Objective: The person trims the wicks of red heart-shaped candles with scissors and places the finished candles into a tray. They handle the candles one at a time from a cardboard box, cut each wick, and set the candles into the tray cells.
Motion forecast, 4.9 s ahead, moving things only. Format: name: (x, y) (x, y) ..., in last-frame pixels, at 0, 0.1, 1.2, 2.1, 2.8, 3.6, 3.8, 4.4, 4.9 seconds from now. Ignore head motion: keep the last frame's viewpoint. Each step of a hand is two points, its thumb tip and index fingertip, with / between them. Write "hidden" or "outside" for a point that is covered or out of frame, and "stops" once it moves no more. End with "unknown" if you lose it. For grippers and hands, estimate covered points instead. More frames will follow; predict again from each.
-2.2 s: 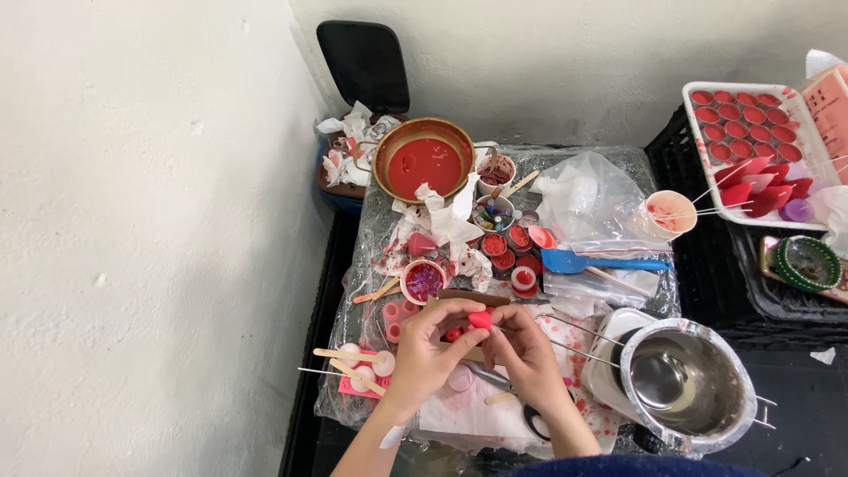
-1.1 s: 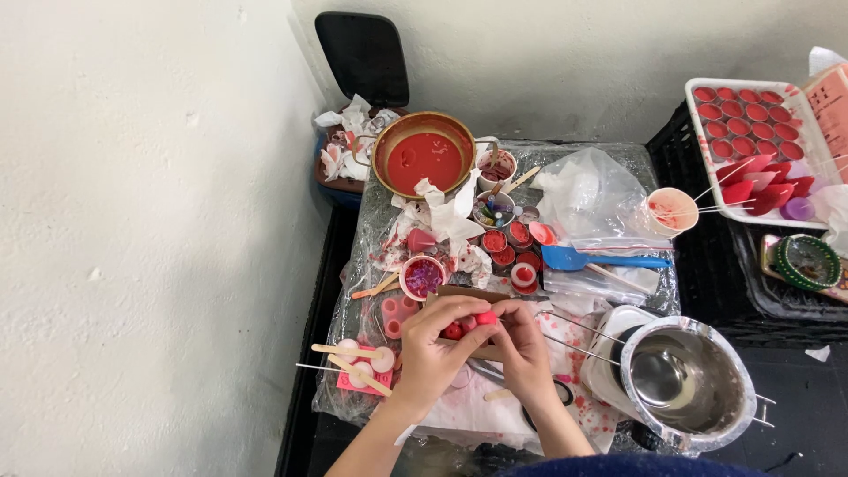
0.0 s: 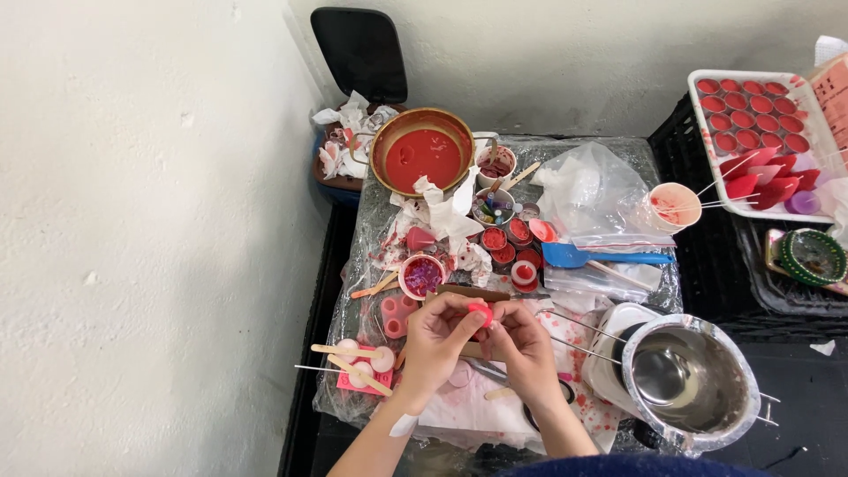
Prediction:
red heart-shaped candle: (480, 314) (479, 313) (468, 306) (448, 291) (465, 310) (467, 313) stops
thin white wick: hidden hidden hidden (477, 302) (514, 301) (530, 326) (530, 326) (531, 330) (529, 333)
left hand: (480, 316)/(480, 308) (478, 314)/(479, 307) (465, 305)/(466, 297) (433, 285)/(447, 279) (473, 320)/(466, 296) (473, 327)/(467, 305) (474, 326)/(468, 304) (479, 325)/(470, 306) (480, 327)/(474, 308)
right hand: (492, 324)/(490, 321) (491, 324)/(490, 321) (484, 320)/(484, 316) (490, 320)/(486, 319) (501, 309)/(499, 301) (499, 317)/(504, 314) stops

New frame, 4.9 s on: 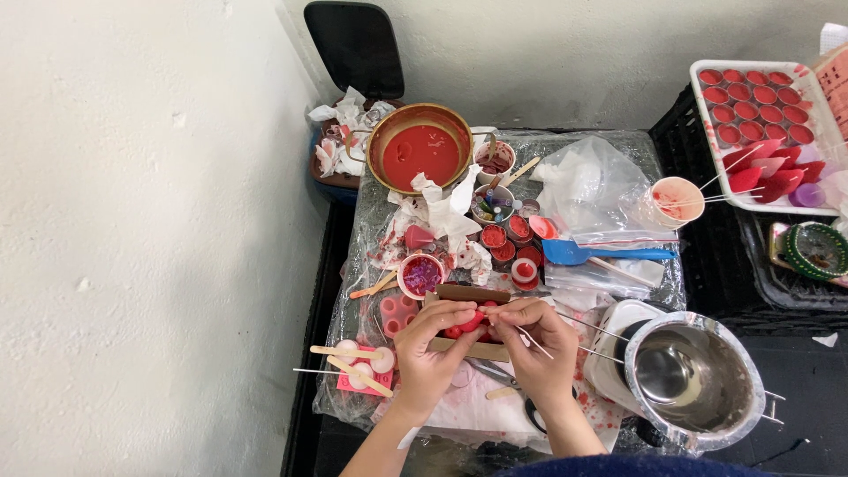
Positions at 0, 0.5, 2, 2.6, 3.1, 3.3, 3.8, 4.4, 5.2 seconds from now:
red heart-shaped candle: (470, 321) (473, 321) (454, 302) (449, 306) hidden hidden hidden hidden hidden
red heart-shaped candle: hidden hidden hidden hidden hidden hidden (496, 328) (474, 321) (466, 332)
thin white wick: (529, 338) (524, 341) (515, 312) (533, 360) hidden hidden hidden hidden hidden
left hand: (478, 332)/(472, 313) (481, 334)/(474, 315) (447, 304)/(457, 293) (451, 311)/(450, 295) (486, 328)/(495, 312) (485, 330)/(497, 308) (491, 336)/(496, 319) (473, 336)/(462, 321) (470, 345)/(463, 322)
right hand: (499, 320)/(506, 321) (498, 320)/(506, 325) (516, 330)/(508, 315) (525, 364)/(531, 357) (531, 345)/(538, 328) (526, 348)/(541, 322) (524, 349)/(530, 323) (528, 351)/(528, 321) (489, 361)/(486, 341)

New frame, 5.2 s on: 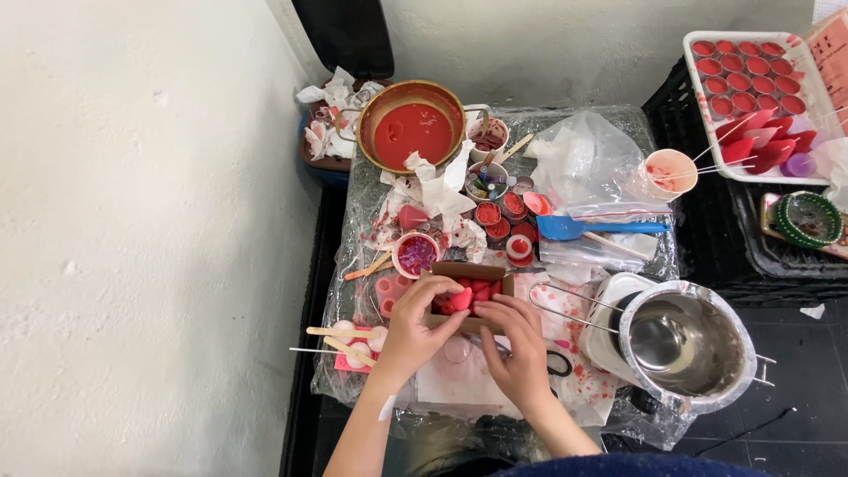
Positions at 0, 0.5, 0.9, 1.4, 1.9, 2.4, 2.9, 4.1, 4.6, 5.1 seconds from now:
red heart-shaped candle: (460, 299) (457, 308) (450, 304) (429, 339) (442, 359) (443, 363) (477, 381) (559, 376) (479, 392) (470, 393)
left hand: (464, 312)/(457, 290) (460, 325)/(454, 305) (454, 317)/(448, 290) (430, 351)/(425, 322) (447, 370)/(435, 344) (447, 374)/(435, 346) (475, 398)/(461, 368) (455, 384)/(448, 371) (484, 403)/(480, 377) (476, 403)/(473, 380)
right hand: (483, 329)/(480, 309) (477, 314)/(477, 307) (480, 319)/(481, 307) (485, 337)/(482, 327) (500, 356)/(498, 348) (486, 371)/(491, 364) (486, 386)/(479, 367) (558, 390)/(557, 363) (508, 387)/(501, 372) (520, 313)/(519, 309)

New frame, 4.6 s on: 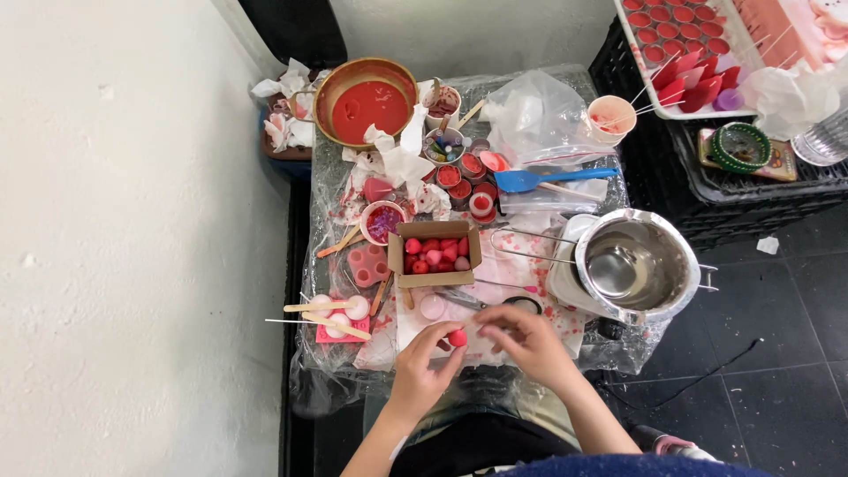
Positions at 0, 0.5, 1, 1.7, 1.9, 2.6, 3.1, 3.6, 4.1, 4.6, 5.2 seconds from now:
red heart-shaped candle: (457, 338) (449, 341) (460, 320) (460, 320) (460, 319) (467, 325) (463, 324) (464, 324) (465, 325) (480, 325) (504, 324)
thin white wick: hidden hidden hidden (493, 342) (493, 342) (497, 341) (496, 334) (489, 336) (486, 329) (501, 332) (518, 335)
left hand: (463, 348)/(456, 324) (456, 350)/(451, 327) (453, 330)/(460, 316) (454, 327)/(459, 318) (455, 328)/(459, 319) (470, 339)/(469, 322) (470, 335)/(464, 320) (468, 334)/(465, 325) (470, 335)/(467, 327) (484, 335)/(485, 326) (500, 332)/(504, 318)
right hand: (486, 332)/(478, 320) (493, 269)/(492, 265) (502, 310)/(501, 300) (484, 348)/(487, 342) (483, 349)/(488, 343) (481, 339)/(483, 331) (480, 334)/(480, 331) (480, 338)/(478, 334) (488, 329)/(485, 328) (577, 352)/(569, 356) (527, 351)/(527, 345)

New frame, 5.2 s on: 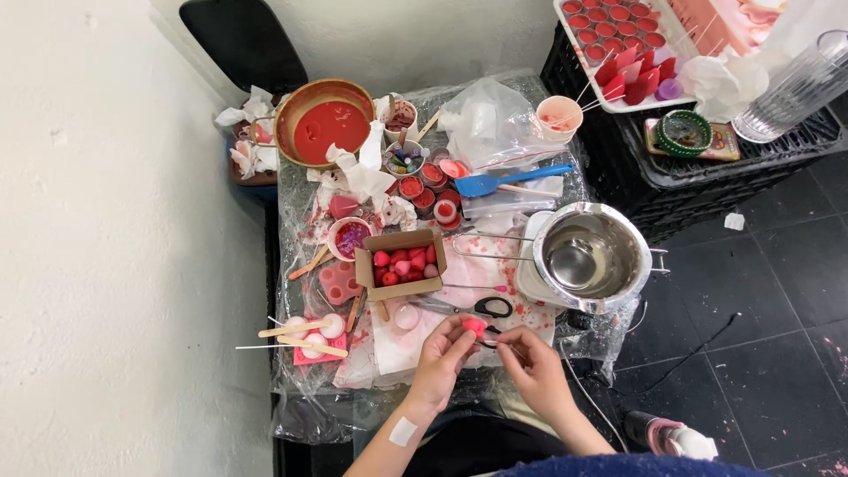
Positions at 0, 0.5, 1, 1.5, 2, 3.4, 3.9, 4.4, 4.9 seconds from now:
red heart-shaped candle: (474, 326) (470, 329) (467, 336) (467, 335) (467, 335) (466, 333) (442, 328) (449, 332) (458, 327)
left hand: (471, 334)/(475, 320) (475, 342)/(470, 322) (471, 347)/(465, 333) (470, 346)/(466, 331) (470, 346)/(465, 330) (469, 345)/(465, 327) (448, 337)/(440, 322) (457, 340)/(446, 325) (460, 340)/(453, 311)
right hand: (500, 350)/(499, 343) (491, 344)/(491, 332) (483, 342)/(483, 337) (482, 340)/(478, 338) (486, 340)/(481, 338) (483, 337)/(479, 332) (494, 329)/(490, 325) (478, 303)/(481, 283) (463, 347)/(464, 320)

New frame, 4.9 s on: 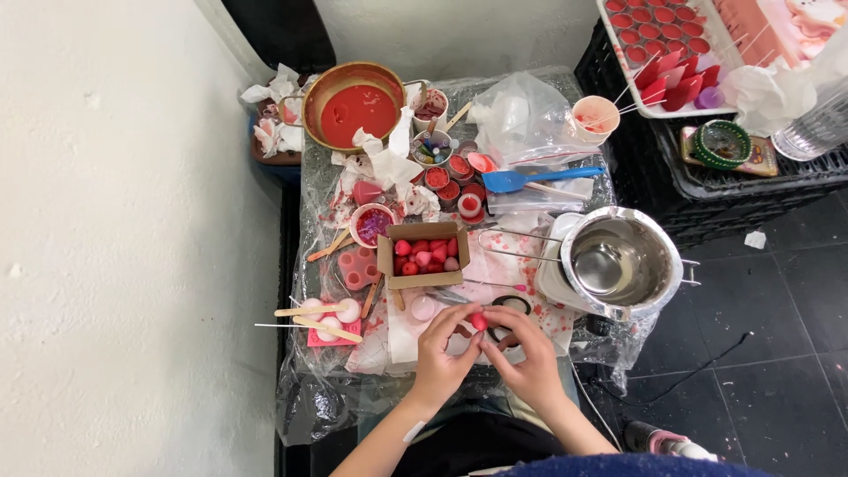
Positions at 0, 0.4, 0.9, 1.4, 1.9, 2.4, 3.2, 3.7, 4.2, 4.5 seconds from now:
red heart-shaped candle: (478, 321) (504, 324) (605, 258) (605, 259) (609, 254) (615, 249) (577, 245) (465, 302) stops
left hand: (479, 335)/(476, 304) (488, 338)/(480, 305) (489, 347)/(487, 320) (488, 348)/(486, 322) (485, 347)/(483, 321) (468, 350)/(465, 326) (418, 310)/(409, 291) (432, 313)/(431, 309) (440, 314)/(437, 309) (443, 314)/(438, 302)
right hand: (482, 341)/(486, 315) (505, 337)/(502, 317) (601, 259)/(602, 254) (611, 258)/(607, 261) (614, 256)/(611, 259) (621, 254)/(620, 244) (584, 258)/(582, 240) (476, 306)/(469, 291) stops

